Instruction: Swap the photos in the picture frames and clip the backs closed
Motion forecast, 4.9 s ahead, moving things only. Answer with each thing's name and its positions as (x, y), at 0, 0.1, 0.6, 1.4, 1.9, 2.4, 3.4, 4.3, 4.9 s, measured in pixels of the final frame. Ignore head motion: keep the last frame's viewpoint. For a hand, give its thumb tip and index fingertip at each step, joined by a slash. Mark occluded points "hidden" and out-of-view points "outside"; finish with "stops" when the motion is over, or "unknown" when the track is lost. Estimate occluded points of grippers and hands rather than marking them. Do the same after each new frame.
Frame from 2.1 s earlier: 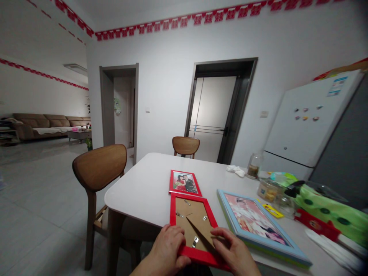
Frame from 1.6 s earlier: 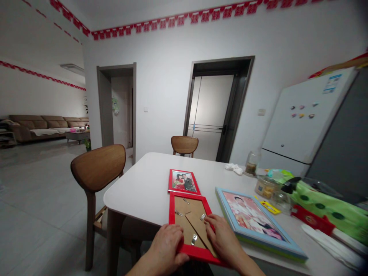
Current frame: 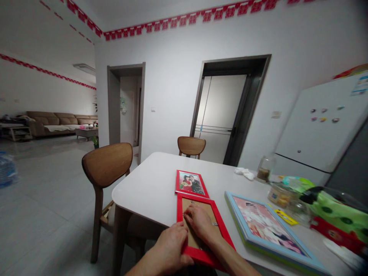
red frame with purple wedding photo: (200, 227) (200, 227) (200, 227) (201, 227) (202, 225) (203, 227) (265, 217) (267, 222) (267, 222)
red frame for red-dress couple photo: (191, 184) (191, 184) (191, 184) (191, 184) (191, 184) (191, 184) (191, 184) (192, 187) (188, 204)
photo of couple with red dress: (191, 184) (191, 184) (191, 184) (191, 184) (191, 184) (191, 184) (191, 184) (192, 187) (188, 201)
left hand: (193, 267)/(192, 240) (193, 268)/(191, 241) (198, 269)/(192, 241) (197, 264)/(192, 242) (196, 263)/(190, 242) (206, 267)/(206, 243) (255, 235)/(255, 217) (198, 212)/(191, 197) (204, 231)/(206, 215)
right hand: (187, 214)/(185, 220) (187, 214)/(186, 220) (195, 201)/(196, 205) (208, 247)/(202, 248) (210, 271)/(202, 252) (233, 237)/(227, 224) (300, 225)/(294, 219) (210, 212)/(208, 202) (218, 218)/(215, 211)

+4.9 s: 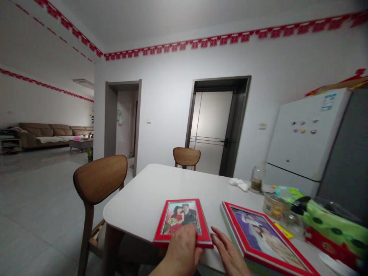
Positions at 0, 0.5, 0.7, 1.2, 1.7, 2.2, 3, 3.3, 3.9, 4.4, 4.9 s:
red frame for red-dress couple photo: (183, 221) (186, 225) (190, 232) (190, 234) (189, 234) (189, 235) (188, 238) (190, 240) (190, 240) (190, 237) (193, 240)
brown backing board with stand: hidden (186, 223) (188, 231) (188, 233) (186, 230) (185, 231) (183, 237) (184, 238) (188, 239) (188, 235) (170, 227)
left hand: (198, 251)/(200, 232) (173, 242)/(170, 223) (175, 265)/(173, 236) (174, 265)/(173, 241) (179, 264)/(180, 254) (178, 270)/(182, 243) (178, 274)/(180, 247) (180, 273)/(183, 247) (178, 273)/(182, 246) (181, 275)/(178, 240) (155, 227)/(156, 217)
right hand: (213, 236)/(210, 228) (194, 243)/(191, 232) (199, 250)/(192, 240) (196, 251)/(189, 244) (187, 249)/(183, 250) (174, 226)/(172, 227) (182, 217)/(183, 213) (196, 223)/(191, 215) (201, 232)/(198, 227) (199, 241)/(194, 226) (192, 229)/(190, 219)

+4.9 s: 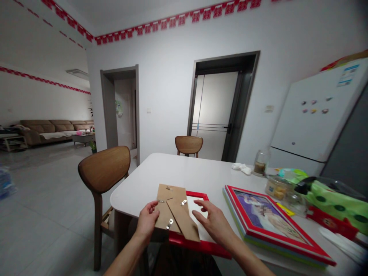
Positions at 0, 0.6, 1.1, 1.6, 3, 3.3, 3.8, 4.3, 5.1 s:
red frame for red-dress couple photo: (197, 221) (197, 221) (199, 216) (199, 215) (200, 223) (201, 222) (202, 230) (202, 222) (200, 220)
brown backing board with stand: (174, 210) (156, 209) (153, 209) stops
photo of couple with red dress: hidden hidden (196, 210) (190, 203) (178, 215) (177, 210) (190, 196) (194, 207) (197, 217)
white paper sheet: (197, 216) (196, 219) (192, 210) (171, 209) stops
left hand: (160, 210)/(160, 202) (142, 208)/(145, 200) (217, 251)/(206, 215) (197, 220)/(199, 204) (170, 237)/(177, 222) (168, 224)/(177, 213) (183, 207)/(185, 201) (185, 241)/(190, 232) (184, 249)/(190, 241)
right hand: (196, 211)/(194, 202) (217, 220)/(217, 206) (215, 209)/(217, 195) (207, 207)/(214, 194) (220, 224)/(220, 217) (217, 222)/(216, 215) (202, 205)/(197, 203) unknown

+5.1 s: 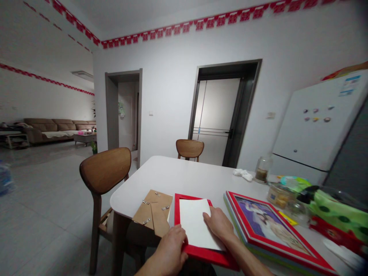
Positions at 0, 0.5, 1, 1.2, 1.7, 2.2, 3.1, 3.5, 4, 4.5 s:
red frame for red-dress couple photo: (200, 225) (200, 226) (200, 226) (200, 226) (200, 226) (200, 226) (200, 226) (200, 226) (199, 226) (192, 222)
brown backing board with stand: (155, 212) (154, 213) (159, 203) (158, 202) (165, 206) (181, 214) (187, 227) (186, 224) (198, 224) (191, 219)
white paper sheet: (171, 213) (171, 213) (170, 213) (169, 212) (197, 225) (205, 217) (205, 217) (205, 217) hidden hidden
left hand: (184, 255)/(190, 246) (150, 234)/(162, 215) (153, 219)/(159, 205) (153, 218)/(158, 205) (160, 224)/(165, 211) (179, 231)/(188, 221) (196, 256)/(193, 233) (183, 250)/(175, 217) (191, 262)/(192, 243) (183, 251)/(185, 239)
right hand: (206, 213)/(208, 210) (200, 216)/(199, 209) unknown

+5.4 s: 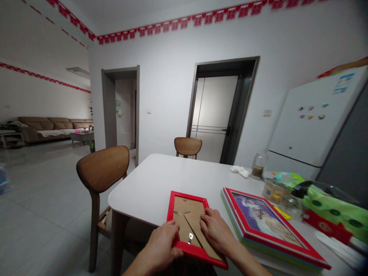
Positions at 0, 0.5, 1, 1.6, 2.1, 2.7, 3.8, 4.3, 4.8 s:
red frame with purple wedding photo: (263, 219) (263, 219) (263, 219) (263, 219) (263, 219) (263, 219) (263, 219) (232, 215) (196, 198)
red frame for red-dress couple photo: (193, 224) (194, 224) (193, 224) (192, 224) (192, 224) (190, 214) (274, 214) (238, 198) (198, 183)
light blue picture frame: (233, 217) (233, 217) (233, 217) (233, 217) (233, 217) (233, 217) (233, 217) (234, 220) (196, 202)
green picture frame: (269, 254) (269, 254) (269, 254) (269, 254) (269, 254) (269, 254) (269, 254) (221, 220) (194, 204)
brown backing board with stand: (193, 223) (194, 223) (192, 221) (191, 221) (190, 225) (190, 214) hidden hidden hidden
photo of couple with red dress: hidden hidden hidden hidden hidden hidden (274, 212) (239, 197) (198, 182)
left hand: (181, 253)/(181, 239) (181, 251)/(182, 234) (180, 256)/(181, 241) (181, 256)/(182, 239) (189, 264)/(186, 236) (184, 242)/(182, 222) (258, 224)/(244, 207) (220, 213)/(217, 201) (184, 198)/(183, 188)
right hand: (201, 218)/(201, 223) (209, 224)/(203, 225) (180, 214)/(177, 217) (178, 211)/(177, 216) (186, 199)/(187, 202) (208, 192)/(205, 192) (294, 217)/(288, 213) (264, 215)/(260, 211) unknown

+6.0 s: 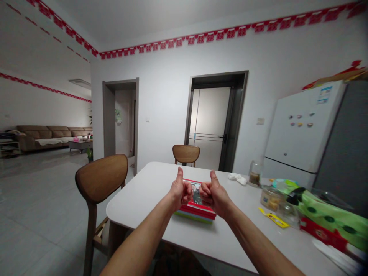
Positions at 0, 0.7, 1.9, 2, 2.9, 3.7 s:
red frame for red-dress couple photo: (195, 195) (193, 196) (197, 247) (197, 248) (200, 250) (198, 241)
left hand: (179, 168)/(189, 191) (179, 202)/(172, 196) outside outside outside/(195, 267) outside/(188, 236)
right hand: (211, 171)/(210, 193) (196, 213)/(192, 207) (215, 241)/(213, 224) (214, 240)/(213, 224) (221, 244)/(216, 240) (213, 229)/(209, 225)

